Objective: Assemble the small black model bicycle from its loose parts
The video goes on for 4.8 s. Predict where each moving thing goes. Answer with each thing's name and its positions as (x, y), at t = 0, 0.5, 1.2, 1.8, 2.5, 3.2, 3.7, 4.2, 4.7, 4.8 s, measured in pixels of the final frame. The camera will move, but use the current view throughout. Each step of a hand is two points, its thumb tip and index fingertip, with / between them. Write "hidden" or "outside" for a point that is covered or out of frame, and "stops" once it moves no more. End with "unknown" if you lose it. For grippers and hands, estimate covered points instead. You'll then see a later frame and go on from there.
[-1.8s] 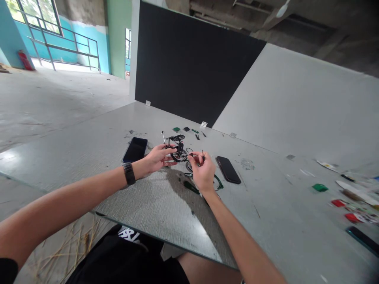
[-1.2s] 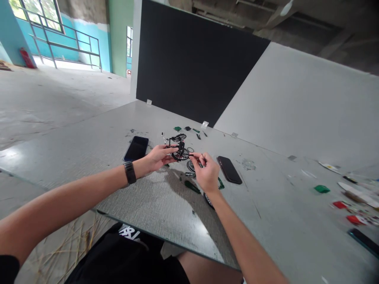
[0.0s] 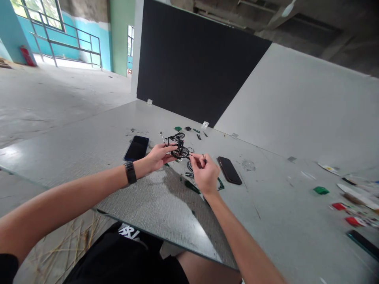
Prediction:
small screwdriver: (197, 159) (195, 161) (194, 161) (192, 161) stops
right hand: (192, 157)/(202, 168) (191, 157)/(199, 168) (190, 158)/(197, 169) (190, 159)/(196, 170) (189, 159)/(191, 166) stops

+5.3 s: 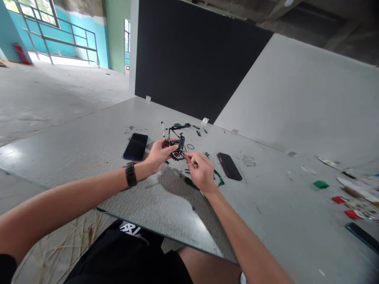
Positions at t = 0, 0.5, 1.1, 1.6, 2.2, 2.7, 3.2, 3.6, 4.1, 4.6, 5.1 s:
small black model bicycle: (175, 144) (175, 144) (174, 144) (174, 145) (168, 140) (172, 144) stops
small screwdriver: (192, 164) (194, 162) (186, 165) (207, 151) (195, 159) (197, 165) (200, 167) (199, 168) (199, 166) (199, 169) (200, 170)
left hand: (179, 145)/(176, 140) (177, 146)/(176, 141) (177, 145)/(175, 140) (176, 145)/(174, 142) (168, 137)/(167, 136) (172, 140)/(171, 141) stops
right hand: (187, 158)/(190, 168) (187, 158)/(193, 168) (182, 160)/(187, 168) (195, 154)/(207, 161) (194, 158)/(189, 160) (192, 164)/(190, 165) (195, 170)/(195, 167) (193, 169)/(194, 169) (194, 166)/(193, 166) (194, 169)/(189, 168) (195, 169)/(189, 169)

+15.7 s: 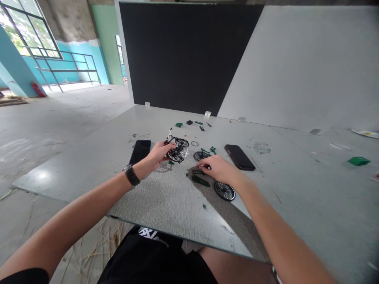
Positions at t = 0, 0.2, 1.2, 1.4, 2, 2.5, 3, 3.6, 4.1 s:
small screwdriver: (205, 166) (205, 166) (203, 166) (203, 166) (203, 164) (199, 160) (193, 164) (191, 165) (189, 162)
right hand: (201, 167)/(195, 168) (201, 167)/(195, 168) (200, 167)/(194, 169) (199, 167)/(194, 169) (198, 164)/(194, 167) (194, 158)/(188, 158) (187, 163)/(182, 163) (186, 164)/(182, 165) (188, 162)/(184, 162)

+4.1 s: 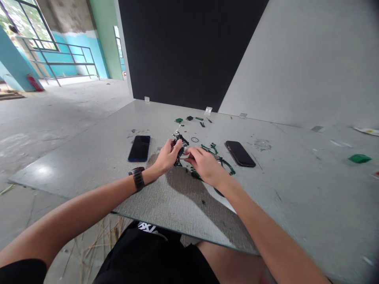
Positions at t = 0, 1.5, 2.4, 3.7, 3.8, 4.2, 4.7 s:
small black model bicycle: (179, 148) (179, 147) (179, 146) (181, 144) (181, 145) (178, 145) (194, 144)
left hand: (181, 140)/(176, 148) (176, 143)/(176, 148) (178, 141)/(176, 148) (181, 142)/(178, 147) (179, 139)/(177, 146) (175, 138)/(175, 141) (180, 132)/(187, 143)
right hand: (188, 158)/(184, 158) (189, 159)/(182, 154) (184, 162)/(184, 166) (182, 159)/(183, 164) (184, 158)/(185, 164) (180, 163)/(191, 159) (196, 149)/(208, 153)

